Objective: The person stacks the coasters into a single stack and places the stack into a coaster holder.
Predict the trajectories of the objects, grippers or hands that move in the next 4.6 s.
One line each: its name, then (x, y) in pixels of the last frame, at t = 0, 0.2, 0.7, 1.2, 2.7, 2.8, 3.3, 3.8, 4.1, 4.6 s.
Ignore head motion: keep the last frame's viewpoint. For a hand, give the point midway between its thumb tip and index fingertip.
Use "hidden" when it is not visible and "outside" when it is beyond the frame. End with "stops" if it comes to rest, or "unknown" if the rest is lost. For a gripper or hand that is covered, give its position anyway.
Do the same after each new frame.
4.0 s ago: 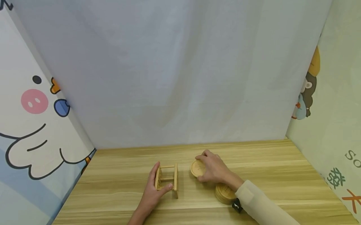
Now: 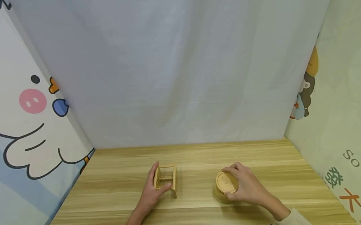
right hand: (218, 179) (218, 180) (219, 181) (219, 181) (221, 186) stops

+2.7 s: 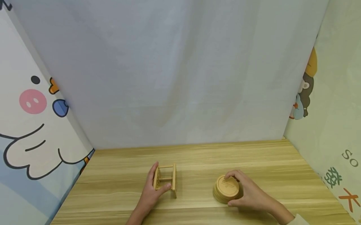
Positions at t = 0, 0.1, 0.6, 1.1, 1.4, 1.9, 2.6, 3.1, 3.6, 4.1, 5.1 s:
left hand: (163, 169) (163, 169) (162, 168) (159, 164) (160, 162) (175, 165) (209, 180) (211, 175) (213, 177) stops

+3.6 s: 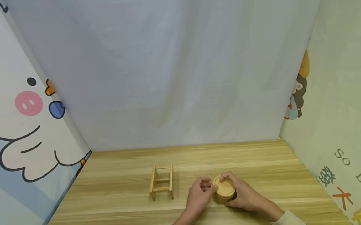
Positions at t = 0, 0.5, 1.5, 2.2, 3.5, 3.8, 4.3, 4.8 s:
round wooden coaster: (224, 186) (224, 185) (224, 184) (224, 182) (216, 175) stops
stack of wooden coasters: (223, 191) (223, 190) (224, 189) (224, 187) (221, 180) (220, 177) stops
left hand: (210, 178) (211, 179) (213, 177) (212, 176) (208, 172) stops
right hand: (218, 189) (218, 188) (218, 187) (218, 185) (217, 173) (216, 172) (214, 171) (212, 170)

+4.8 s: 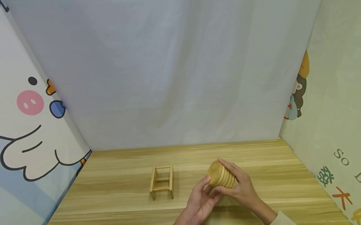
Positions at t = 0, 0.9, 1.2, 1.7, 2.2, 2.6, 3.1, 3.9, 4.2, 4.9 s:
round wooden coaster: (215, 173) (215, 174) (215, 174) (215, 174) (215, 174) (212, 175) (201, 174) (182, 170) (176, 169) (163, 169)
stack of wooden coasters: (223, 176) (223, 176) (224, 176) (224, 177) (224, 176) (220, 176) (210, 175) (191, 170) (184, 169) (171, 169)
left hand: (207, 171) (208, 171) (209, 172) (207, 170) (208, 170) (205, 171) (196, 170) (179, 165) (173, 165) (161, 165)
right hand: (212, 170) (212, 171) (212, 171) (212, 172) (211, 171) (207, 171) (197, 170) (178, 165) (172, 165) (160, 165)

